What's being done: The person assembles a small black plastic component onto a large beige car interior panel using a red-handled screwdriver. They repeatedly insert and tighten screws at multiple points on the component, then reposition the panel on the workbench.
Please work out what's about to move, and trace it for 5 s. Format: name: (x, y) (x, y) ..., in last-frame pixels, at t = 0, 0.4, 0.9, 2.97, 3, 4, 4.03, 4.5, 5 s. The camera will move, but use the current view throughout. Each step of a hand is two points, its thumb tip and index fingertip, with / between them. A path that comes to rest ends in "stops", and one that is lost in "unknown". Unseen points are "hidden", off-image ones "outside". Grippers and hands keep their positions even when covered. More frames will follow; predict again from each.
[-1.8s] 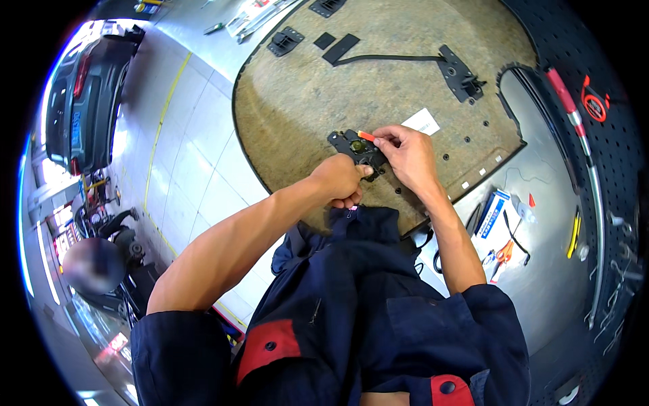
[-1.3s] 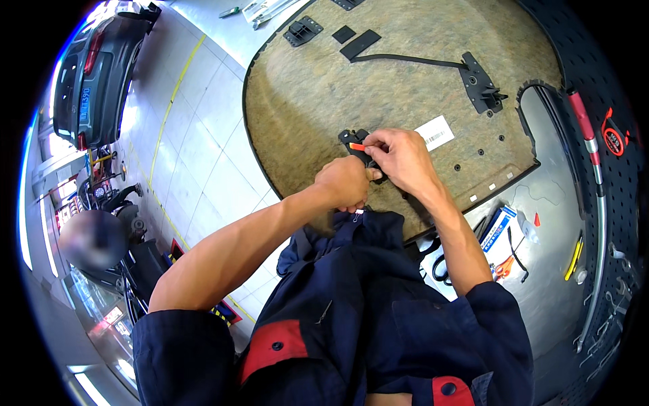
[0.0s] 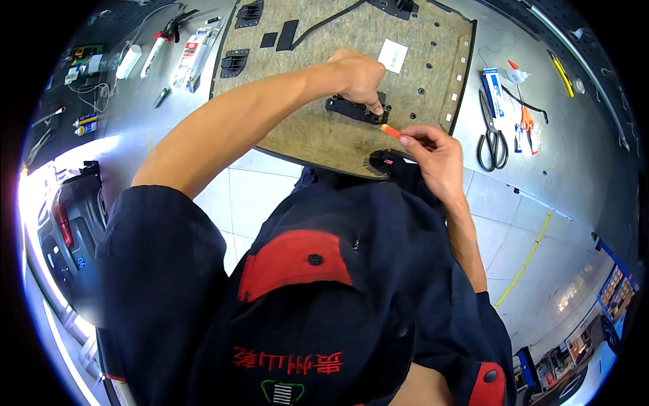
small red glue spatula: (392, 132) (375, 131) (440, 159) (514, 148) (512, 148) (553, 152) (553, 152) hidden hidden
small glue tubes: (518, 138) (518, 138) (518, 138) (510, 132) (508, 132) (546, 144) (546, 144) (545, 133) (545, 125)
left hand: (377, 113)/(353, 93) (384, 113)/(366, 91) (384, 113)/(366, 89) (354, 114)/(331, 98) (354, 114)/(331, 98) unknown
right hand: (405, 138)/(405, 135) (383, 137)/(385, 132) (440, 167)/(445, 155) (511, 140)/(514, 138) (510, 140)/(514, 138) (536, 171)/(541, 167) (535, 172)/(540, 168) (544, 134)/(547, 127) (541, 128)/(545, 124)

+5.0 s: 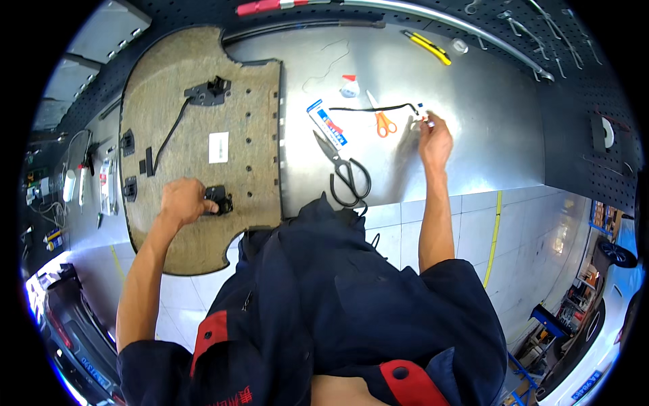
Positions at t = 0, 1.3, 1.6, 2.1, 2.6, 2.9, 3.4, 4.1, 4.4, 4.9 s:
small glue tubes: (425, 116) (435, 134) stops
blue and white glue box: (328, 124) (458, 118) (451, 119) stops
left hand: (215, 210)/(196, 204) (216, 205)/(199, 201) (219, 206)/(199, 200) (220, 203)/(199, 197) (210, 187)/(197, 184) (109, 210)/(121, 220) (126, 235)/(138, 245) (135, 230)/(141, 242) (144, 229)/(147, 233) (149, 225)/(151, 228)
right hand: (417, 123)/(422, 116) (454, 127)/(474, 126) (430, 129)/(435, 124) (226, 215)/(221, 194) (231, 205)/(229, 191) (237, 203)/(232, 188) stops

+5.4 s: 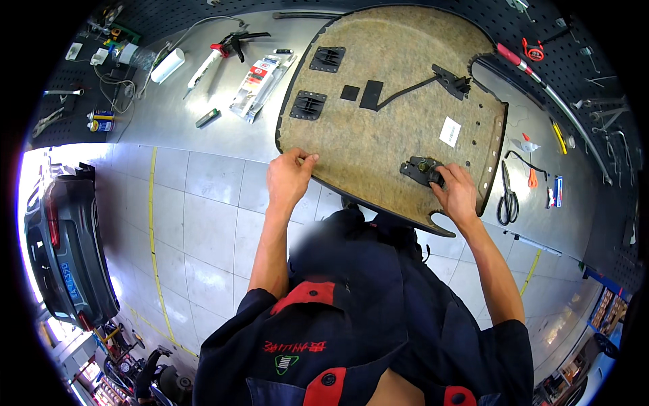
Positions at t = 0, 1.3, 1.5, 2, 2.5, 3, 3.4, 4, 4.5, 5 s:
black elastic panel strap: (405, 91) (413, 89) (413, 89) (420, 93) (419, 95) (419, 96) (418, 103) (416, 113) (422, 111) (422, 111)
left hand: (314, 156)/(306, 160) (378, 108)/(377, 100) (382, 110)/(376, 101) (390, 114)/(387, 105) (398, 118)/(391, 112) (396, 121)/(394, 114) (389, 132)/(381, 130) (386, 151)/(380, 148) (402, 133)/(403, 126) (410, 129)/(403, 128)

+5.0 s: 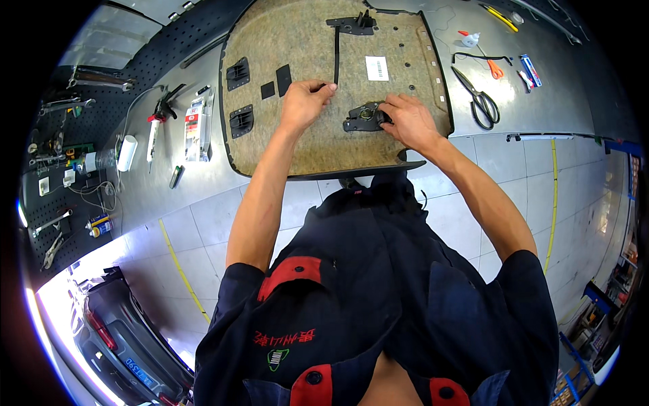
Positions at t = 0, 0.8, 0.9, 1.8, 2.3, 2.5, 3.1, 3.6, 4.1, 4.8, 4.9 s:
left hand: (336, 89)/(332, 92) (343, 94)/(338, 95) (345, 99)/(339, 100) (349, 124)/(343, 121) (346, 121)/(341, 119) (345, 122)/(341, 119) (346, 122)/(340, 117) (346, 123)/(339, 116) (345, 130)/(339, 124) (342, 116)/(335, 111) (338, 101)/(332, 97)

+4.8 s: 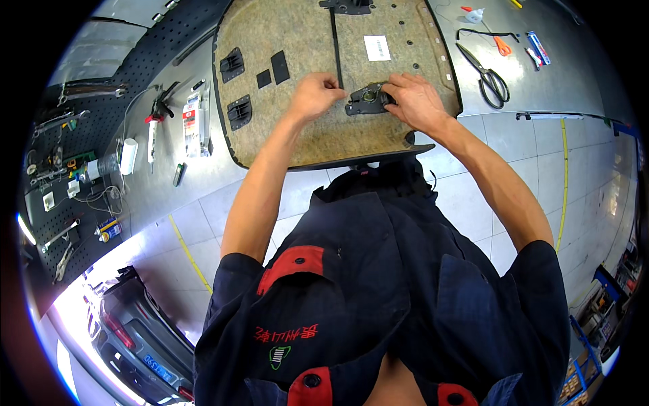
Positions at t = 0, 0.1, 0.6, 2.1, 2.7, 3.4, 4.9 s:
black elastic panel strap: (337, 53) (330, 50) (322, 51) stops
left hand: (343, 99)/(336, 95) (338, 85)/(332, 81) (366, 99)/(347, 98) (383, 105)/(365, 120) (381, 110)/(361, 118) (384, 96)/(362, 104) (485, 198)/(487, 192)
right hand: (391, 107)/(387, 91) (391, 107)/(386, 91) (391, 107)/(386, 91) (391, 111)/(403, 113) (388, 117)/(404, 105) (348, 53)/(342, 55) (323, 103)/(315, 97)

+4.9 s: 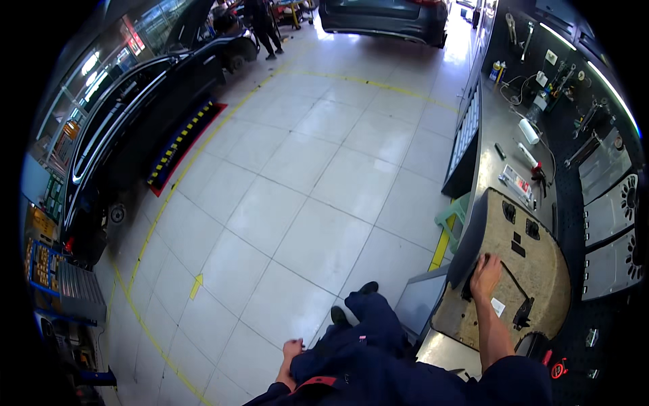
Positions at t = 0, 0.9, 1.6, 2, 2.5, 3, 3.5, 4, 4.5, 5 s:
left hand: (301, 334)/(303, 340) (326, 315)/(326, 323) (326, 318)/(326, 324) (330, 316)/(328, 321) (329, 316)/(329, 322) (324, 319)/(323, 322) stops

